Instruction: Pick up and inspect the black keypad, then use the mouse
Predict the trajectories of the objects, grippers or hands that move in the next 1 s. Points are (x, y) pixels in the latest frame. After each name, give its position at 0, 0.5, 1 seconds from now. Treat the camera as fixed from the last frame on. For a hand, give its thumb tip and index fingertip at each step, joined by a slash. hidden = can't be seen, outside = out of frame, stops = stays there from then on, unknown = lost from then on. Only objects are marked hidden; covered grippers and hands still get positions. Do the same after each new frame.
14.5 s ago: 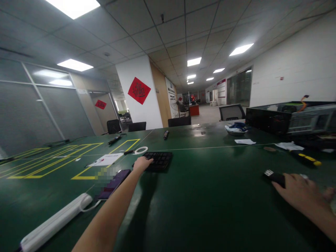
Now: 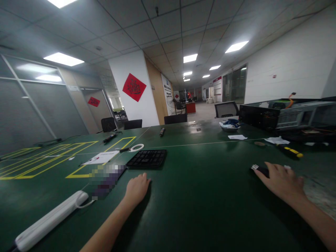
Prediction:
left hand: (149, 179)/(146, 180) (140, 156)/(140, 158) (151, 159)/(148, 159)

